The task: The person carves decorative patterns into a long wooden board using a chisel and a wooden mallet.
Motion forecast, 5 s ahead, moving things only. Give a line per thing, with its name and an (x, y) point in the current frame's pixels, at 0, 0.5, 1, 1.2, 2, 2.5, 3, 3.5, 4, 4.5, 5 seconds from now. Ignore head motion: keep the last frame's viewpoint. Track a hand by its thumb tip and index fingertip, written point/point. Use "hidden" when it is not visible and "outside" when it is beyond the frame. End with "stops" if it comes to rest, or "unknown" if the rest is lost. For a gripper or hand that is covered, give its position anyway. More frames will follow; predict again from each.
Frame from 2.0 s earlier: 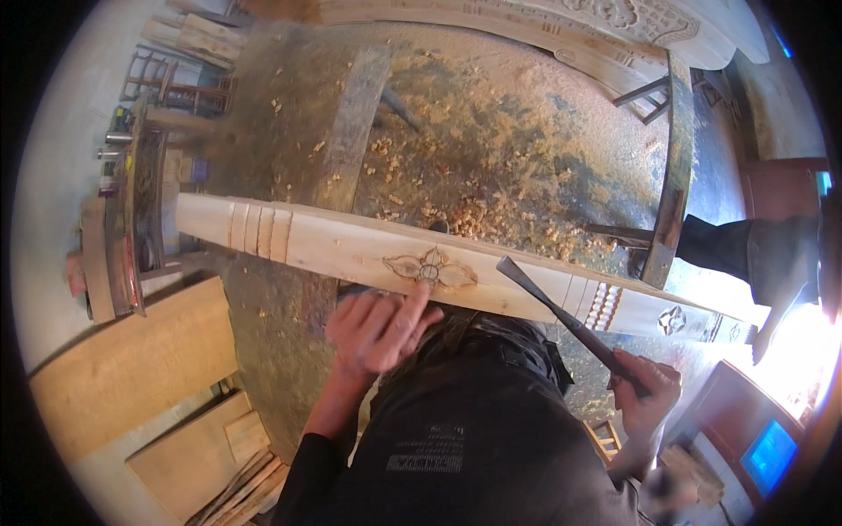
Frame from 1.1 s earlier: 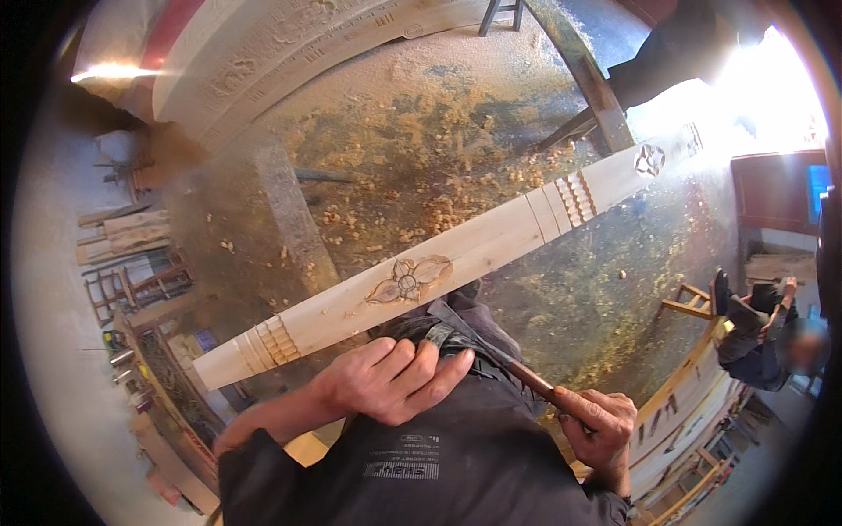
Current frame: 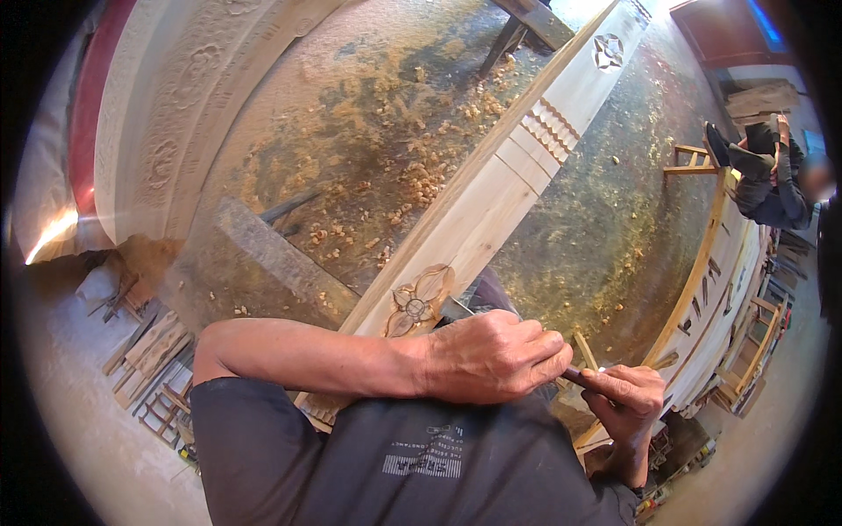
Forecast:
flat steel chisel with wooden handle: (537, 355) (542, 350) (546, 343) (549, 335) (533, 371) (536, 365) (547, 357) (543, 352) (541, 354) (532, 374) (541, 359)
left hand: (537, 371)/(566, 348) (547, 367)/(573, 340) (546, 363)/(575, 333) (549, 352)/(581, 323) (549, 393)/(558, 369) (546, 391)/(555, 368) (551, 382)/(572, 347) (555, 377)/(570, 345) (559, 384)/(558, 356) (544, 387)/(567, 368) (544, 375)/(570, 355)
right hand: (588, 392)/(586, 370) (592, 384)/(591, 362) (596, 374)/(595, 352) (606, 365)/(601, 340) (575, 408)/(579, 393) (578, 405)/(579, 385) (596, 389)/(592, 366) (591, 386)/(588, 364) (588, 385)/(587, 368) (576, 405)/(578, 390) (582, 395)/(585, 373)

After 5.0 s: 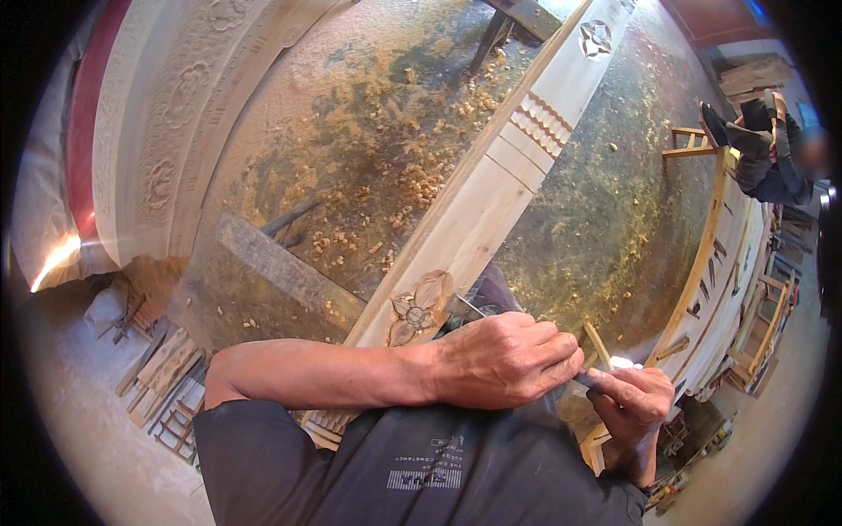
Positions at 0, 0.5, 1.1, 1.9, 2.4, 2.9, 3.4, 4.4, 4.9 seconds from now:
flat steel chisel with wooden handle: (546, 358) (548, 352) (552, 324) (518, 390) (522, 373) (538, 352) (549, 339) (555, 338) (546, 342)
left hand: (550, 374)/(575, 352) (555, 368)/(582, 344) (556, 341)/(591, 308) (510, 411)/(545, 397) (511, 393)/(551, 382) (530, 369)/(572, 346) (541, 360)/(589, 328) (548, 355)/(595, 319) (544, 357)/(586, 324)
right hand: (591, 390)/(592, 369) (600, 385)/(598, 364) (605, 342)/(600, 320) (544, 438)/(546, 414) (553, 423)/(554, 399) (590, 386)/(579, 361) (610, 367)/(597, 340) (612, 363)/(602, 337) (600, 370)/(589, 341)

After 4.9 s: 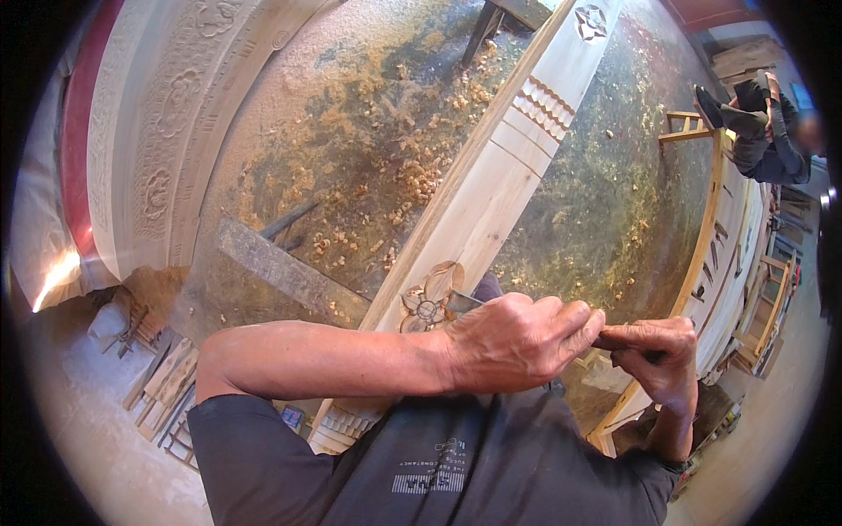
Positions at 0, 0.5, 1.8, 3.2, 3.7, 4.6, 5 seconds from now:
left hand: (559, 345)/(599, 309) (563, 354)/(607, 320) (559, 363)/(601, 333) (558, 357)/(603, 327) (558, 359)/(606, 328) (566, 350)/(615, 314) (565, 339)/(609, 304)
right hand: (615, 355)/(602, 327) (620, 369)/(609, 340) (607, 380)/(602, 352) (607, 371)/(600, 339) (607, 377)/(602, 348) (625, 361)/(618, 331) (617, 346)/(608, 315)

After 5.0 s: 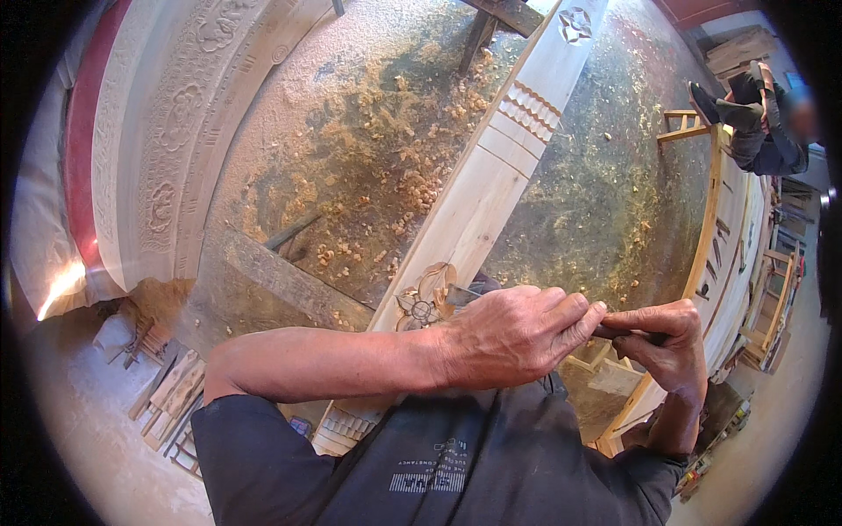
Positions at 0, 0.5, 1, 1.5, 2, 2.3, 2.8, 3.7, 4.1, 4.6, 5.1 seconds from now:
flat steel chisel with wooden handle: (559, 321) (578, 310) (551, 346) (545, 348) (548, 345) (550, 345) (552, 346) (552, 350) (540, 344) (546, 360) (557, 339)
left hand: (561, 338)/(603, 301) (531, 397)/(572, 370) (475, 423)/(481, 397) (536, 358)/(579, 327) (536, 358)/(582, 330) (537, 360)/(583, 331) (538, 361)/(587, 331) (545, 366)/(587, 333) (541, 363)/(580, 332) (540, 377)/(584, 355) (543, 357)/(585, 320)
right hand: (615, 343)/(604, 313) (620, 355)/(615, 333) (597, 383)/(599, 354) (595, 384)/(593, 356) (601, 382)/(596, 352) (602, 381)/(598, 352) (607, 380)/(604, 353) (605, 378)/(600, 355) (590, 377)/(587, 354) (602, 389)/(591, 369) (609, 371)/(604, 344)

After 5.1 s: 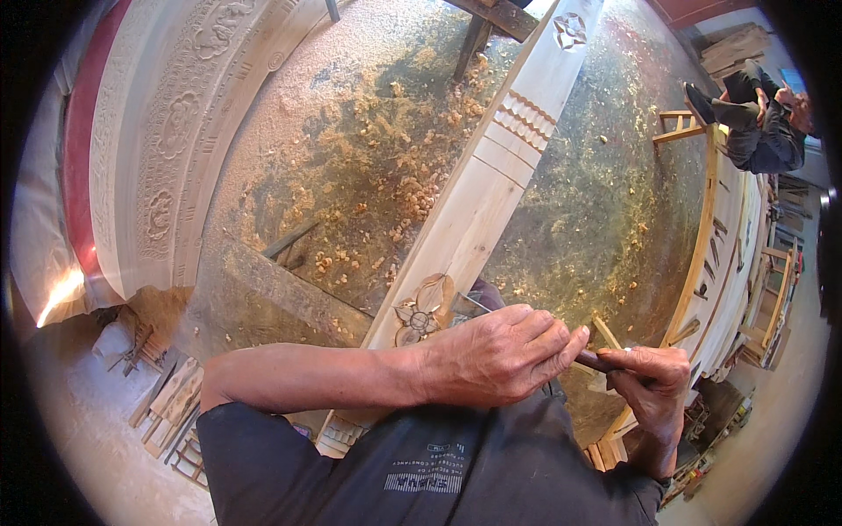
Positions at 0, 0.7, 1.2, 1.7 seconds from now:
flat steel chisel with wooden handle: (555, 346) (569, 323) (571, 309) (567, 296)
left hand: (541, 364)/(582, 328) (549, 349)/(592, 306) (549, 339)/(591, 288) (545, 329)/(588, 278)
right hand: (607, 377)/(602, 350) (631, 336)/(621, 312) (635, 320)/(622, 294) (629, 299)/(609, 276)

